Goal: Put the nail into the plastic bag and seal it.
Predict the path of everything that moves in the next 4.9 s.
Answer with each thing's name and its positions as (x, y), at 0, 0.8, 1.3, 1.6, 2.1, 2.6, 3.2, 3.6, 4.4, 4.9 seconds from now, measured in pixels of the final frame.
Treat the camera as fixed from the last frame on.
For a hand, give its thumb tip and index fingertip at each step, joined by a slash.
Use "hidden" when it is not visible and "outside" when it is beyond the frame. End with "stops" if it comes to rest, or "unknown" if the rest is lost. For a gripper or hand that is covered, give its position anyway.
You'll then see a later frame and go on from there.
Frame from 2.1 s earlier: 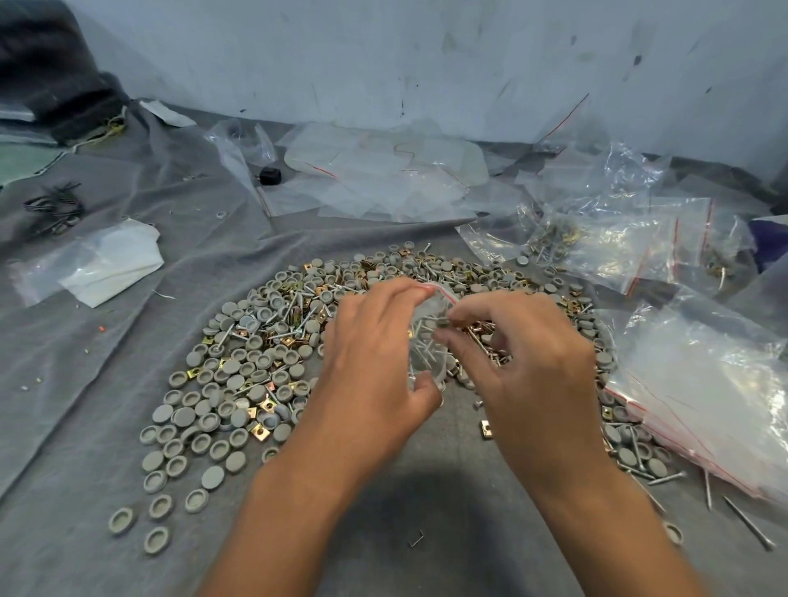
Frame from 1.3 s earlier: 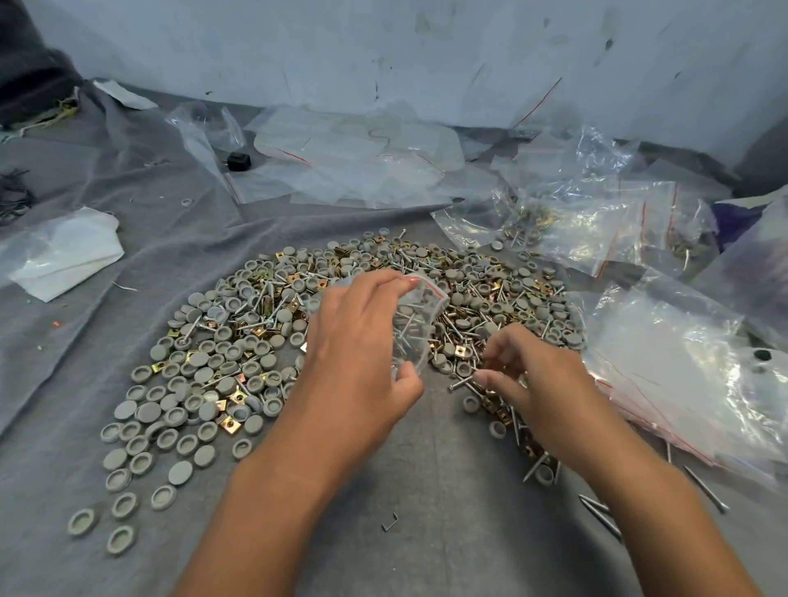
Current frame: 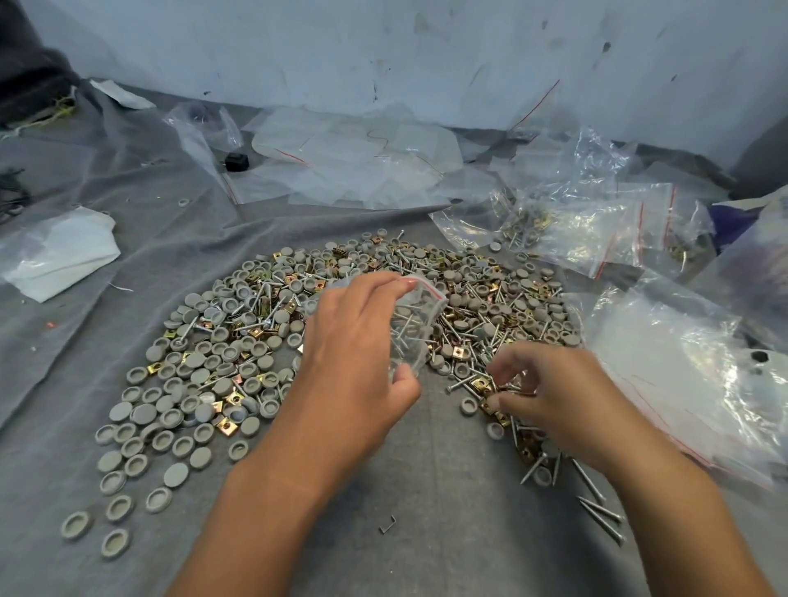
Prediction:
clear zip bag with red seal: (412, 322) (415, 322) (414, 329) (397, 325) (404, 329) (400, 323) (403, 304) (429, 351) (462, 344) (444, 352)
few brass square nuts: (484, 389) (490, 385) (446, 333) (434, 330) (421, 316) (434, 317) hidden hidden hidden hidden
left hand: (408, 364)/(413, 275) (413, 364)/(416, 274) (453, 349)/(443, 301) (447, 338)/(435, 317) (416, 315)/(416, 318) (393, 329)/(407, 306) (386, 290)/(379, 259) (388, 261)/(361, 245) (438, 288)/(395, 252) (448, 312)/(403, 265)
right hand: (480, 401)/(486, 378) (481, 371)/(475, 374) (457, 332)/(442, 321) (445, 331)/(428, 318) (439, 351)/(422, 321) (445, 322)/(443, 309) (462, 295)/(453, 256) (505, 274)/(518, 258) (519, 300)/(562, 276) (473, 318)/(509, 268)

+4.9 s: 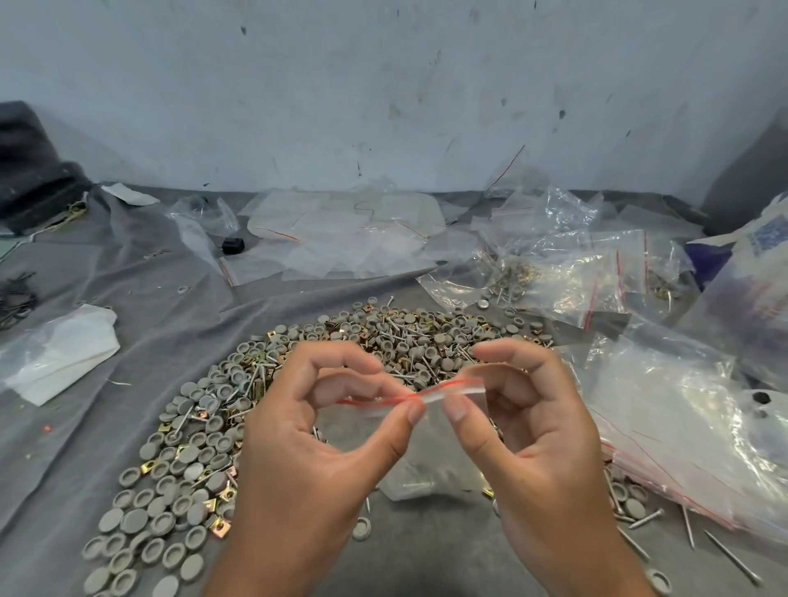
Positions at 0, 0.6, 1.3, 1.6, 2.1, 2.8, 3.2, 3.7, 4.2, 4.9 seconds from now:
clear zip bag with red seal: (421, 446) (430, 437) (432, 440) (432, 443) (438, 454) (443, 441) (461, 361) (569, 272) stops
clear zip bag: hidden hidden hidden hidden hidden hidden hidden hidden (676, 416) (371, 346)
left hand: (422, 403)/(375, 362) (416, 401)/(341, 404) (417, 410)/(343, 389) (416, 413)/(348, 383) (421, 410)/(353, 375) (410, 393)/(379, 344) (356, 367)/(333, 323) (336, 357)/(329, 320) (365, 367)/(362, 334) (397, 374)/(378, 355)
right hand: (448, 406)/(476, 354) (450, 406)/(475, 366) (443, 393)/(489, 333) (444, 404)/(490, 323) (446, 403)/(492, 322) (480, 408)/(477, 359) (466, 275)/(470, 242) (615, 281)/(628, 275) (677, 379)/(672, 385) (391, 367)/(398, 335)

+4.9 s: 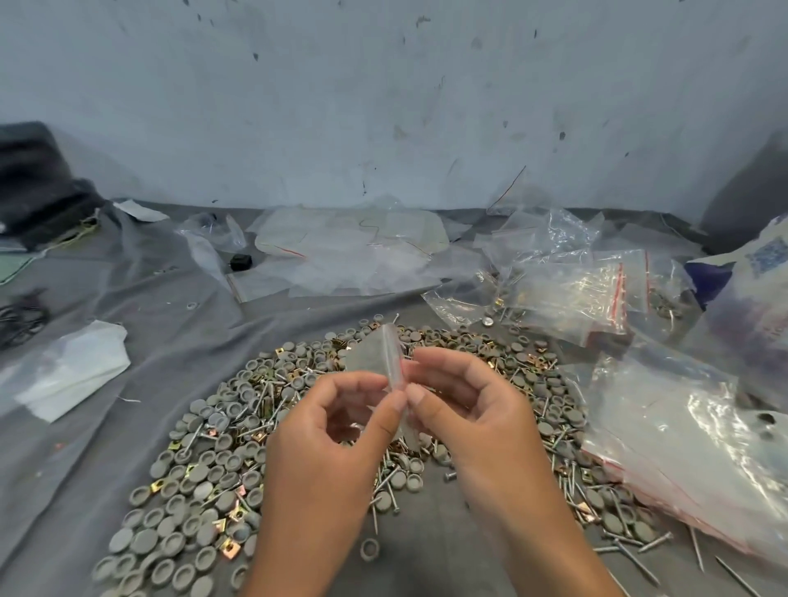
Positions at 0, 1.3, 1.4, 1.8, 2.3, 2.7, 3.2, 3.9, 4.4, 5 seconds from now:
clear zip bag: (384, 369) (444, 382) (422, 389) (367, 401) (368, 398) (382, 395) (391, 422) (388, 416) (393, 417) (378, 403)
few grey plastic caps: hidden hidden hidden hidden hidden (415, 486) (421, 487) (408, 536) (433, 454) hidden
left hand: (411, 398)/(391, 378) (398, 418)/(393, 388) (379, 408)/(381, 400) (312, 396)/(345, 370) (316, 401)/(352, 375) (340, 413)/(362, 384) (366, 421)/(380, 405) (374, 420)/(380, 393) (408, 441)/(407, 389) (396, 415)/(383, 366)
right hand: (403, 390)/(410, 358) (412, 406)/(417, 401) (414, 411)/(426, 400) (369, 512)/(367, 484) (385, 515)/(393, 503) (399, 483)/(402, 460) (388, 487)/(404, 465) (394, 525)/(381, 514) (422, 465)/(415, 449) (446, 401)/(452, 402)

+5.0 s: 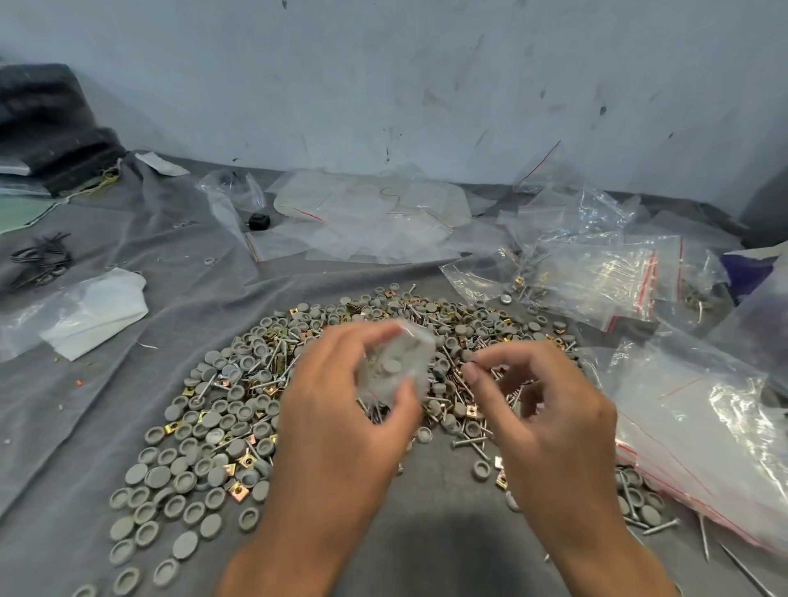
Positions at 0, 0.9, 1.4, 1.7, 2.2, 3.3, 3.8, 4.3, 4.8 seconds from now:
clear zip bag: (394, 363) (379, 358) (387, 367) (392, 372) (401, 382) (348, 347) (350, 346) (364, 358) (400, 382)
few grey plastic caps: (424, 434) (417, 438) (423, 428) (454, 374) hidden hidden hidden hidden hidden
steel nail: hidden hidden hidden hidden hidden hidden (401, 457) (418, 421) (408, 375)
left hand: (411, 376)/(402, 325) (383, 386)/(376, 330) (399, 393)/(390, 335) (409, 397)/(400, 336) (432, 396)/(416, 343) (366, 368)/(339, 315) (367, 368)/(340, 314) (382, 385)/(362, 326) (426, 403)/(413, 340)
right hand: (464, 367)/(470, 368) (416, 440)/(409, 426) (428, 417)/(423, 423) (459, 360)/(452, 361) (423, 369)/(417, 360) (417, 416)/(407, 420) (391, 456)/(380, 444) (422, 409)/(405, 413) (418, 380)/(420, 371)

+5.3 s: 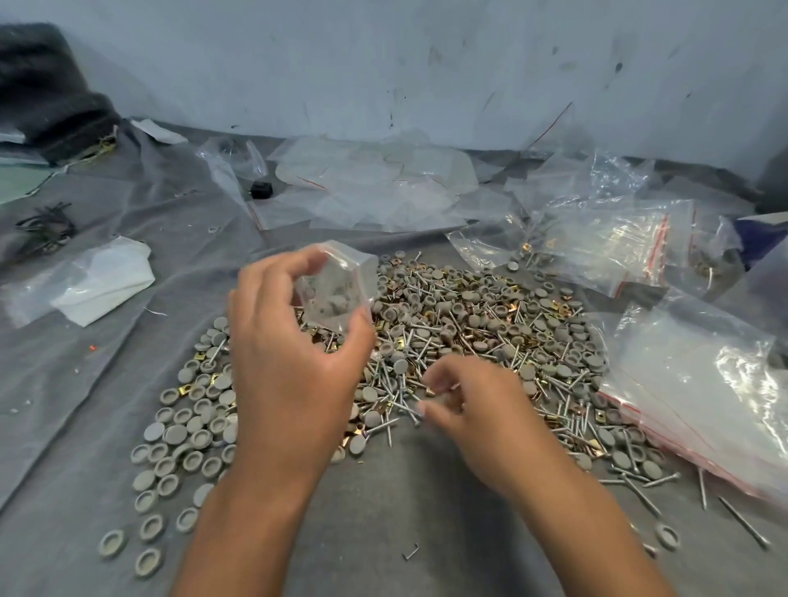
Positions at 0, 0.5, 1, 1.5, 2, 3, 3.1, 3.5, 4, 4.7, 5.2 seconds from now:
clear zip bag: (337, 286) (374, 325) (399, 340) (376, 327) (364, 322) (363, 324) (360, 323) (364, 325) (395, 340) stops
steel nail: (412, 406) (434, 341) (414, 333) hidden hidden hidden hidden hidden hidden hidden hidden
steel nail: hidden (384, 440) (384, 440) (384, 440) (384, 440) (384, 440) (384, 440) (421, 397) hidden hidden hidden
left hand: (367, 307)/(334, 259) (391, 347)/(373, 292) (418, 364)/(406, 305) (394, 345)/(377, 289) (378, 342)/(358, 288) (381, 343)/(363, 286) (378, 341)/(360, 283) (381, 344)/(362, 287) (415, 359)/(401, 301) (414, 362)/(405, 304) (419, 364)/(409, 302)
right hand: (408, 401)/(419, 384) (441, 349)/(439, 363) (432, 339)/(424, 321) (432, 374)/(432, 366) (401, 398)/(398, 399) (403, 380)/(410, 372) (379, 443)/(393, 418) (427, 403)/(419, 395) (409, 350)/(414, 320) (502, 429)/(493, 412) (520, 427)/(498, 408)

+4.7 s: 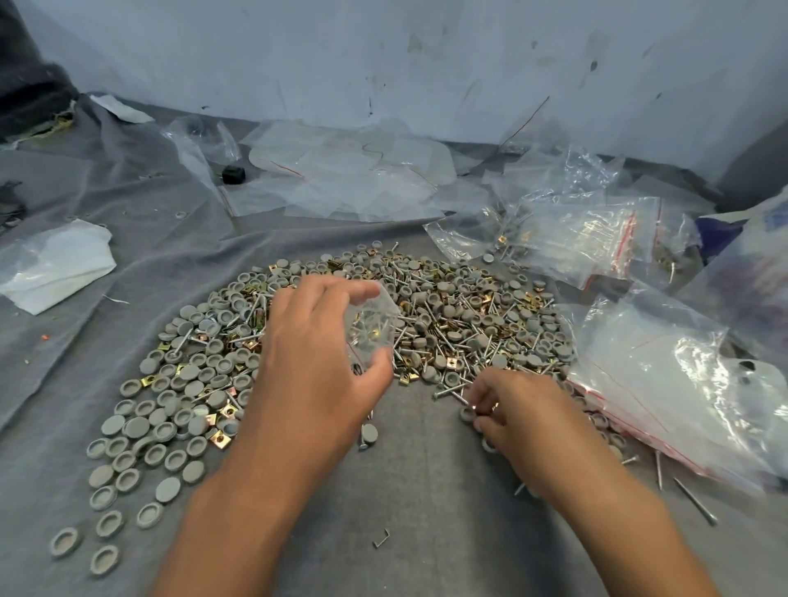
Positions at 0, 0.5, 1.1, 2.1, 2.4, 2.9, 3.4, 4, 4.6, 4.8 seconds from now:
clear zip bag: (369, 327) (373, 328) (375, 327) (394, 345) (389, 336) (377, 330) (374, 328) (371, 339) (365, 328) (363, 327)
left hand: (387, 348)/(378, 289) (392, 350)/(382, 288) (394, 349)/(387, 287) (409, 364)/(405, 305) (405, 357)/(400, 295) (397, 352)/(390, 290) (388, 352)/(383, 289) (393, 362)/(385, 300) (382, 356)/(374, 295) (381, 355)/(372, 293)
right hand: (474, 415)/(466, 399) (491, 413)/(470, 394) (461, 431)/(461, 405) (403, 341)/(405, 313) (451, 362)/(444, 340) (453, 343)/(453, 341) (403, 361)/(401, 347) (386, 327)/(386, 301) (421, 321)/(422, 311) (388, 378)/(404, 363)

